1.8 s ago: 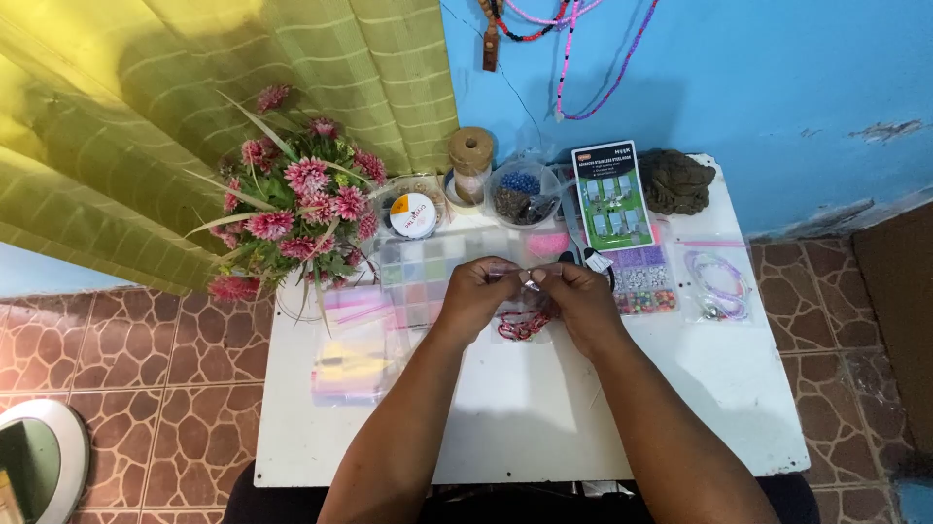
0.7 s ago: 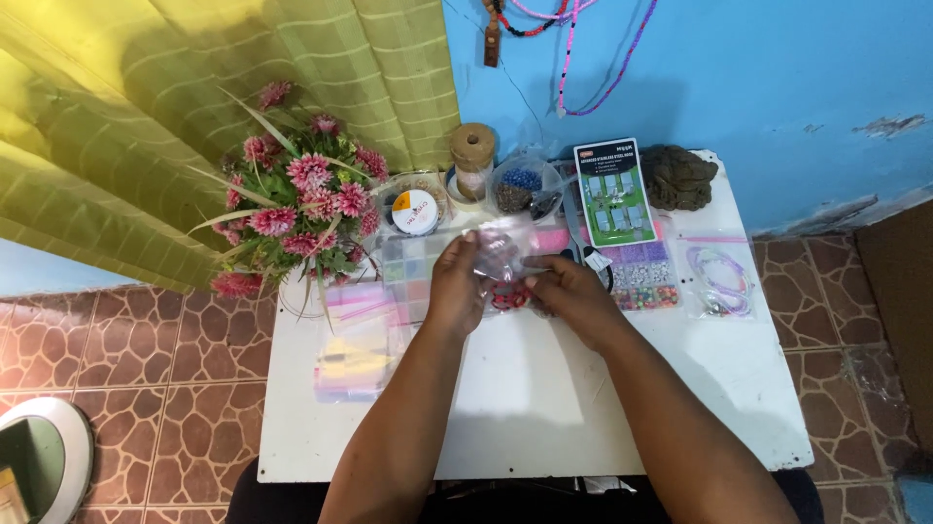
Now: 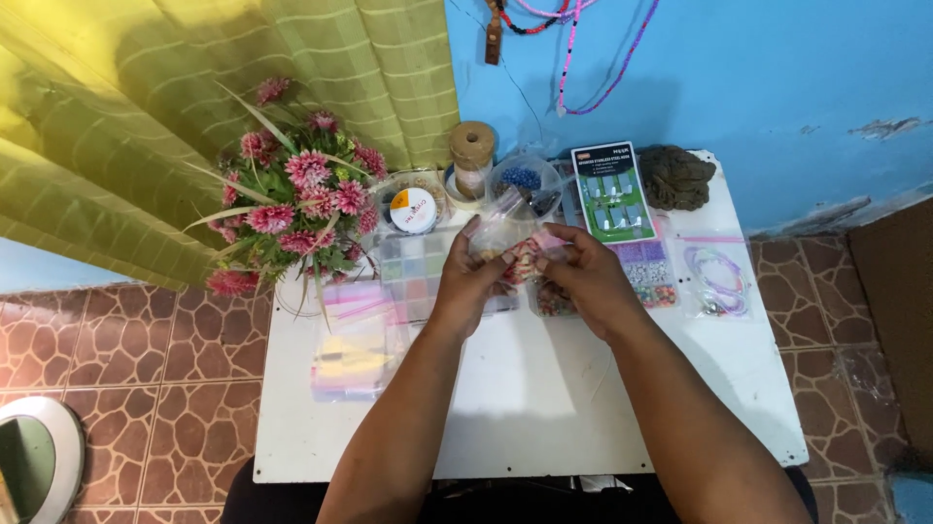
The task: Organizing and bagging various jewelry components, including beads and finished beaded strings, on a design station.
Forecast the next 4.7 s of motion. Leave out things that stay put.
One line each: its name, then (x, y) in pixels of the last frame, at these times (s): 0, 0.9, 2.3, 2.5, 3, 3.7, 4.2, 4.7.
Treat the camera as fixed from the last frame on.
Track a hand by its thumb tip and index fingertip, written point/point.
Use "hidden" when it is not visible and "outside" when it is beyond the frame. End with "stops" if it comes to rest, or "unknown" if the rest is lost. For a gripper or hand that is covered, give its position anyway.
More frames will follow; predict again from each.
clear zip bag with red beaded string: (518, 250) (518, 271) (545, 270) (559, 272) (688, 262) (767, 264) (747, 269) (734, 258)
left hand: (507, 258)/(479, 224) (514, 265)/(469, 216) (515, 280)/(521, 242) (533, 285)/(540, 231) (641, 287)/(656, 220) (711, 273)/(722, 229) (706, 286)/(708, 255) (706, 281)/(710, 256)
right hand: (539, 268)/(545, 231) (541, 283)/(549, 241) (557, 257)/(556, 211) (571, 259)/(573, 212) (699, 252)/(704, 211) (760, 262)/(767, 228) (731, 279)/(754, 251) (713, 283)/(722, 247)

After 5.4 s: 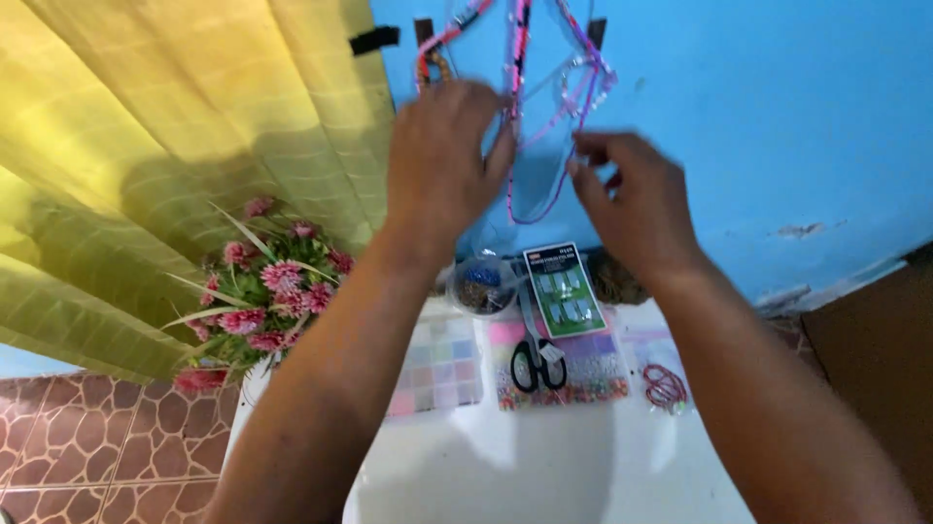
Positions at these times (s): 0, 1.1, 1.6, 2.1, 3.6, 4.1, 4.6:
pink and purple beaded necklace: (542, 124) (529, 88) (509, 94) (565, 94) (523, 196) (554, 192) (613, 202)
left hand: (509, 126)/(504, 109) outside unknown
right hand: (572, 166)/(575, 137) outside outside (599, 10)/outside (567, 119)/(569, 142) outside (629, 102)/(634, 113)

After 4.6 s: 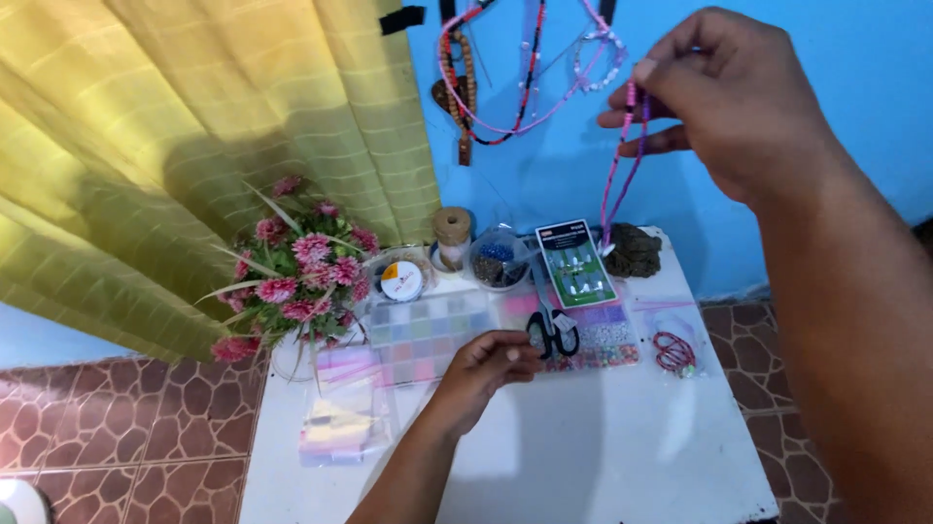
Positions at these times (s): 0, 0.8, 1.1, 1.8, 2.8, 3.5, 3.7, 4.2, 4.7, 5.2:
pink and purple beaded necklace: (627, 157) (575, 268) (551, 302) (528, 333) stops
empty clear zip bag: (347, 400) (347, 400) (347, 400) (347, 400) (347, 400) (347, 400) (347, 400) (347, 400) (331, 380) (336, 395)
left hand: (517, 349)/(526, 338) (471, 357)/(486, 355) (427, 344)/(434, 347) (422, 339)/(422, 336) (485, 380)/(458, 332) (370, 409)/(365, 373) (371, 409)/(362, 377) (358, 411)/(362, 388) (357, 409)/(354, 381) (347, 404)/(312, 373)
right hand: (641, 64)/(645, 75) (659, 142)/(676, 151) (672, 242)/(674, 245) (643, 318)/(647, 319) (572, 364)/(583, 324) (474, 385)/(464, 362) (425, 397)/(417, 374) (368, 403)/(379, 399) (379, 408)/(383, 415) (379, 394)/(380, 407)

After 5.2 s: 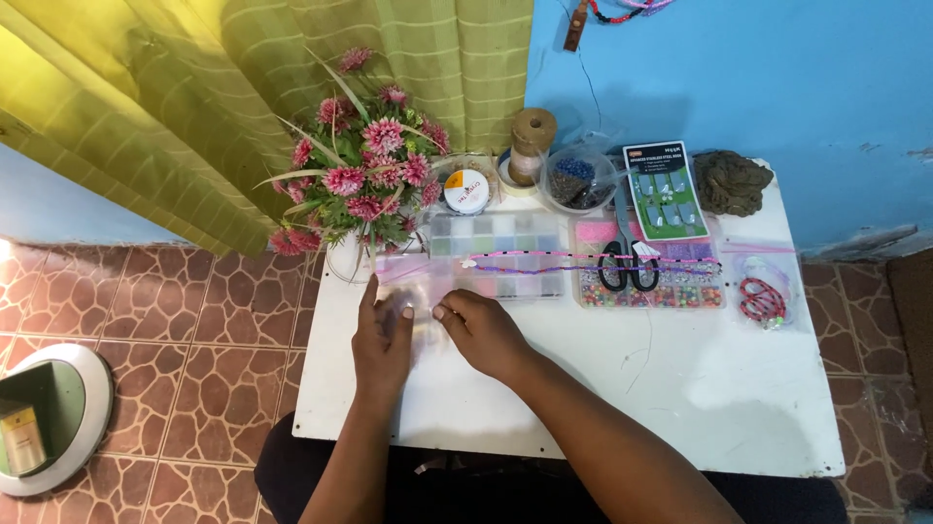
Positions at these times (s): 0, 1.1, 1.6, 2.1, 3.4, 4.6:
empty clear zip bag: (413, 301) (534, 258) (595, 283) (603, 262) (600, 279) (601, 276)
left hand: (408, 313)/(372, 277) (515, 267)/(506, 230) (563, 279)/(567, 282) (575, 267)/(572, 269) (587, 284)/(584, 282) (581, 269)/(586, 287)
right hand: (443, 307)/(441, 320) (578, 285)/(566, 281) (622, 292)/(608, 296) (631, 264)/(639, 242) (596, 284)/(591, 283) (604, 277)/(595, 296)

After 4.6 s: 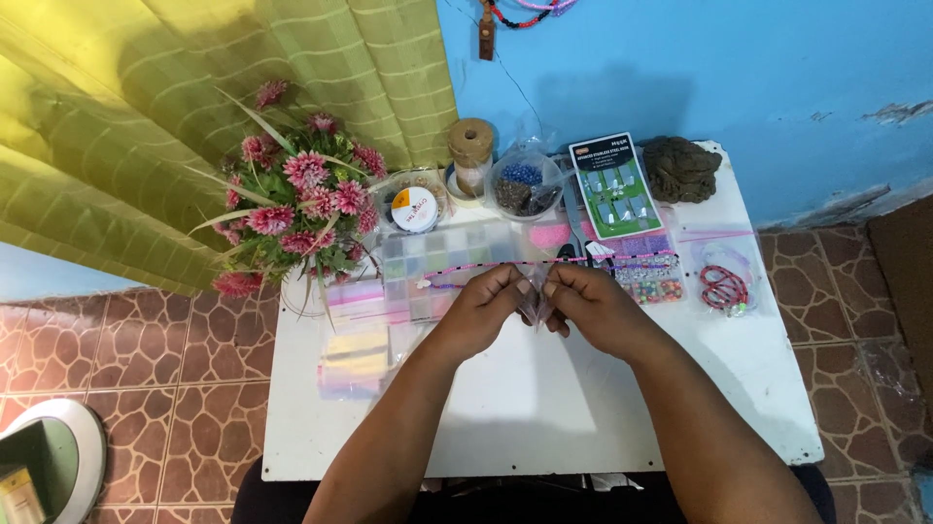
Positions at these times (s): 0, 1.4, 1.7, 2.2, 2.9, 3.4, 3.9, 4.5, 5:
empty clear zip bag: (534, 294) (515, 294) (535, 291) (532, 280) (528, 274) (526, 283) stops
left hand: (525, 283)/(531, 301) (514, 264)/(523, 275) (526, 297)/(535, 284) (513, 287)/(512, 281) (501, 260)/(504, 256) (499, 265)/(502, 259) (522, 289)/(515, 269) (507, 268)/(513, 263) (516, 275)/(515, 267)
right hand: (550, 288)/(543, 309) (536, 317)/(537, 323) (563, 276)/(556, 274) (570, 263)/(559, 273) (560, 273)/(550, 272) (573, 268)/(545, 261) (557, 283)/(532, 263) (569, 269)/(540, 248) (566, 272)/(537, 257)

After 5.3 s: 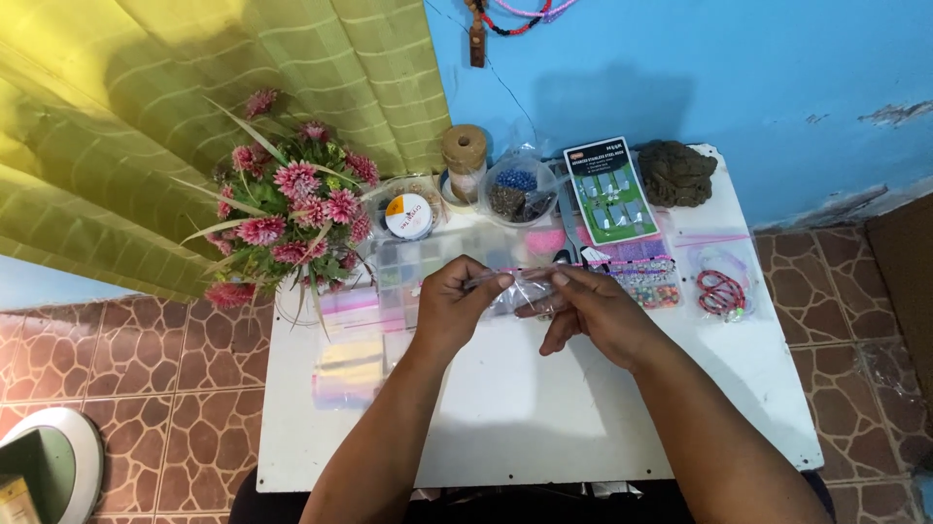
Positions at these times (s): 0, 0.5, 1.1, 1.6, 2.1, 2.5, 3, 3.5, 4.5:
pink and purple beaded necklace: (630, 265) (630, 265) (630, 265) (630, 265) (630, 265) (630, 265) (630, 265) (630, 265) (525, 280)
empty clear zip bag: (525, 293) (523, 286) (518, 267) (522, 286) (525, 271) (522, 269) (511, 262) (504, 293) (452, 363)
left hand: (503, 278)/(494, 281) (496, 274)/(493, 275) (494, 273)/(497, 286) (501, 271)/(501, 265) (509, 295)/(504, 274) (493, 280)/(501, 274) (485, 275)/(473, 259) (533, 315)/(508, 243) (473, 374)/(465, 324)
right hand: (560, 275)/(528, 268) (572, 270)/(542, 256) (582, 263)/(548, 247) (568, 270)/(538, 263) (582, 258)/(551, 255) (582, 256)/(547, 249) (565, 273)/(551, 281) (520, 301)/(504, 294) (526, 288)/(527, 274)

